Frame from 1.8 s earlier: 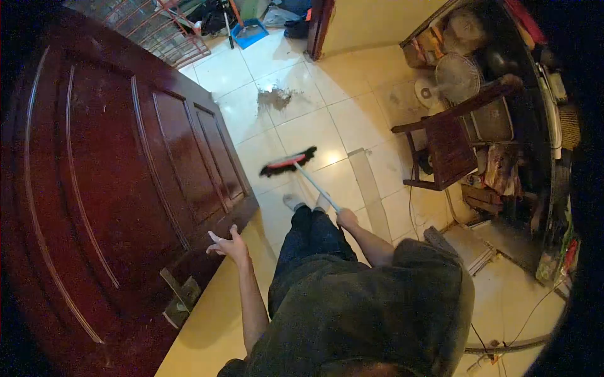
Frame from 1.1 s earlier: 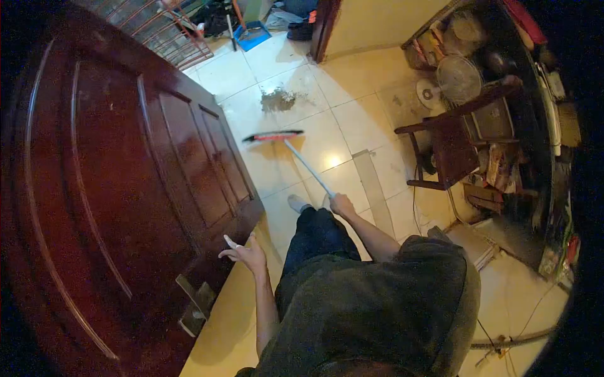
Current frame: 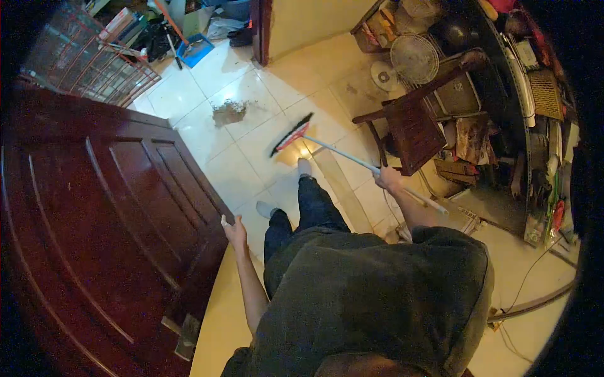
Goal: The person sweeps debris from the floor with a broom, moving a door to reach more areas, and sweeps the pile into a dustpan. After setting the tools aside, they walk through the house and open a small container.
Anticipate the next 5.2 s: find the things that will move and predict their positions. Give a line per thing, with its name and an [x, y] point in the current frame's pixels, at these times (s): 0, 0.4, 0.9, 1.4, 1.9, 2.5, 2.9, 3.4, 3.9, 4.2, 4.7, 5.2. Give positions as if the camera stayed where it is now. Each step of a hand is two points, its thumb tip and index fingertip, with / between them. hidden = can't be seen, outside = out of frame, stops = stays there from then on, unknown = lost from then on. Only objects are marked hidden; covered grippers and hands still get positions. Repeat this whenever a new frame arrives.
long-handled broom with red head: [340, 153] [344, 110] [327, 89] [376, 70] [311, 58] [322, 44] [279, 51] [293, 43] [258, 29] [242, 25] [237, 23] [237, 21]
blue dustpan with orange handle: [193, 50] [193, 50] [193, 50] [193, 50] [193, 50] [193, 50] [193, 50] [193, 50] [193, 50] [167, 3] [166, 4] [132, 14]
left hand: [238, 215]/[224, 214] [280, 172]/[264, 171] [260, 148]/[248, 149] [239, 147]/[232, 149] [267, 152]/[258, 157] [245, 137]/[237, 145] [218, 128]/[214, 135] [193, 123]/[191, 129] [161, 23]/[159, 26] outside outside [115, 16]/[114, 24]
right hand: [371, 174]/[381, 175] [362, 119]/[367, 121] [353, 97]/[359, 97] [385, 70]/[386, 69] [332, 57]/[334, 59] [355, 44]/[360, 46] [310, 50]/[314, 51] [319, 46]/[330, 47] [287, 29]/[301, 30] [271, 21]/[287, 23] [271, 12]/[286, 13] [275, 9]/[289, 7]

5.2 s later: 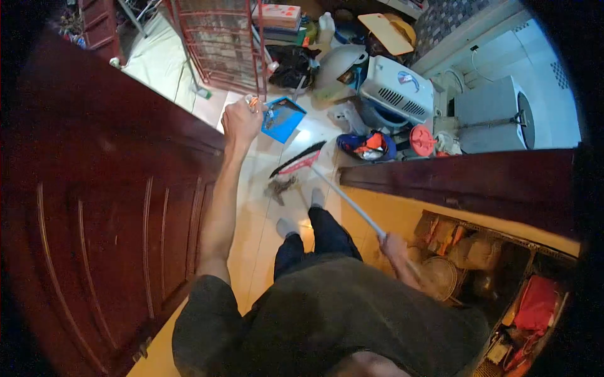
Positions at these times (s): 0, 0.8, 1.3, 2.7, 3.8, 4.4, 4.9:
long-handled broom with red head: [351, 203] [323, 145] [335, 123] [309, 147] [290, 156] [274, 195] [277, 197]
blue dustpan with orange handle: [280, 120] [243, 272] [265, 250] [261, 251] [260, 250] [263, 255] [261, 263]
left hand: [262, 97]/[255, 102] [220, 269]/[223, 265] [239, 266]/[242, 264] [259, 267]/[249, 268] [242, 256]/[250, 257] [248, 255]/[257, 258] [251, 278]/[248, 279]
right hand: [379, 236]/[389, 241] [339, 128]/[341, 123] [347, 110]/[348, 108] [326, 126]/[329, 115] [299, 146]/[300, 138] [281, 190]/[279, 181] [288, 183]/[287, 171]

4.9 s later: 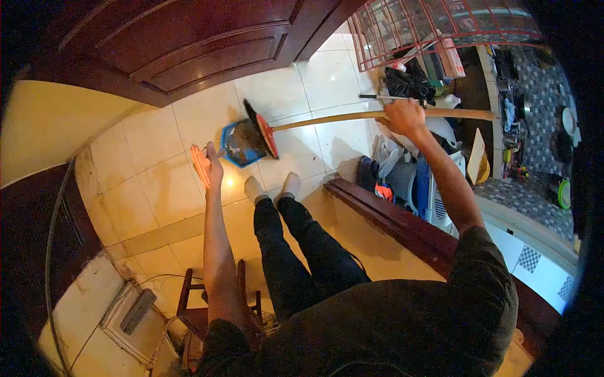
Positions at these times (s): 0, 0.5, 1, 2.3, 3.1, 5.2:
long-handled broom with red head: [349, 116] [362, 110] [315, 124] [270, 149] [280, 116] [237, 169]
blue dustpan with orange handle: [242, 144] [229, 155] [229, 160] [196, 193] [176, 210] [174, 225]
left hand: [211, 143]/[200, 143] [206, 154]/[208, 162] [212, 155]/[210, 159] [171, 196]/[164, 198] [150, 219]/[157, 219] [158, 263]/[159, 258]
right hand: [381, 121]/[392, 114] [385, 117]/[395, 113] [338, 126]/[348, 120] [313, 149]/[327, 140] [308, 117]/[318, 114] [279, 166]/[294, 153]

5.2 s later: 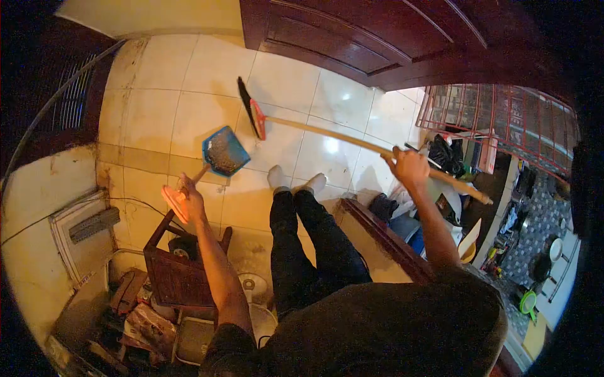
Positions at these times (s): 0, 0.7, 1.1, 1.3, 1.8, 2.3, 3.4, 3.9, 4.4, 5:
long-handled broom with red head: [344, 138] [290, 150] [302, 146] [324, 134] [285, 170] [307, 108] [351, 135] [442, 161] [426, 132] [372, 99]
blue dustpan with orange handle: [225, 153] [213, 165] [210, 172] [209, 186] [211, 191] [195, 181] [229, 134] [317, 88] [326, 86] [279, 80]
left hand: [183, 181]/[181, 177] [187, 176]/[181, 175] [185, 208]/[181, 201] [181, 213]/[179, 210] [186, 211]/[184, 208] [166, 210]/[166, 205] [182, 144]/[188, 144] [288, 65]/[266, 54] [310, 57]/[294, 48] [214, 62]/[209, 69]
right hand: [386, 156]/[399, 154] [322, 154]/[333, 149] [360, 161]/[375, 157] [367, 151]/[382, 147] [325, 173]/[338, 167] [360, 116]/[373, 112] [411, 171]/[424, 171] [457, 185]/[462, 189] [437, 138]/[438, 140] [417, 128]/[429, 130]

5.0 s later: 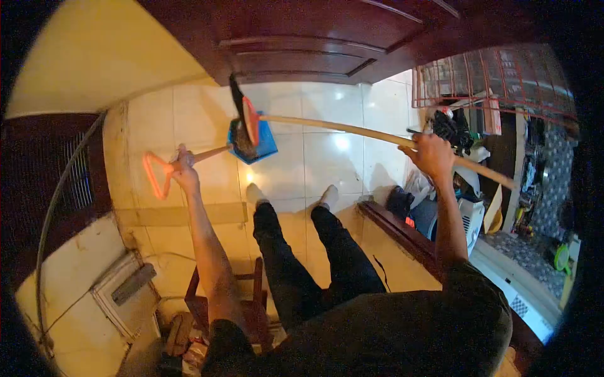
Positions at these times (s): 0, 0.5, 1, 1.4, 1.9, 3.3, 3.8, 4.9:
long-handled broom with red head: [349, 129] [313, 124] [231, 145] [248, 161] [384, 125] [448, 156] [458, 120] [507, 194]
blue dustpan with orange handle: [251, 140] [161, 171] [158, 171] [170, 160] [228, 100] [318, 117] [403, 103] [462, 135]
left hand: [183, 147]/[182, 154] [129, 184]/[134, 189] [139, 167]/[143, 174] [140, 161]/[135, 160] [196, 86]/[188, 80] [289, 80]/[278, 80] [395, 79]/[374, 68] [449, 86]/[442, 91]
right hand: [404, 148]/[418, 144] [344, 130]/[353, 130] [248, 143]/[253, 142] [304, 178]/[327, 174] [403, 132]/[405, 135] [473, 180]/[476, 182] [465, 124]/[465, 127] [515, 221]/[513, 222]

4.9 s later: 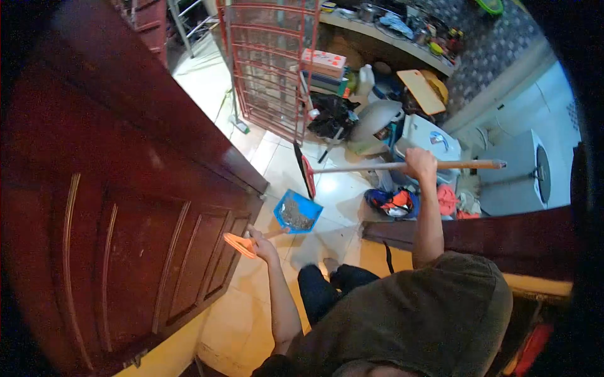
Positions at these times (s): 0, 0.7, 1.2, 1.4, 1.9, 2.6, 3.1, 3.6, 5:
long-handled broom with red head: [373, 167] [363, 130] [335, 94] [321, 84] [318, 87] [341, 96] [349, 124] [379, 126] [420, 91]
blue dustpan with orange handle: [296, 213] [293, 141] [295, 105] [293, 92] [289, 75] [298, 74] [321, 72] [340, 65] [385, 114]
left hand: [248, 228]/[253, 233] [233, 152]/[241, 164] [250, 103]/[256, 114] [249, 90]/[248, 95] [256, 73]/[251, 74] [273, 63]/[266, 63] [291, 54]/[283, 51] [315, 42]/[304, 43] [383, 94]/[381, 95]
right hand: [411, 159]/[412, 160] [395, 136]/[401, 133] [356, 85]/[359, 87] [340, 76]/[342, 77] [327, 79]/[329, 81] [347, 85]/[349, 86] [360, 124]/[361, 126] [391, 119]/[393, 124] [408, 111]/[411, 112]

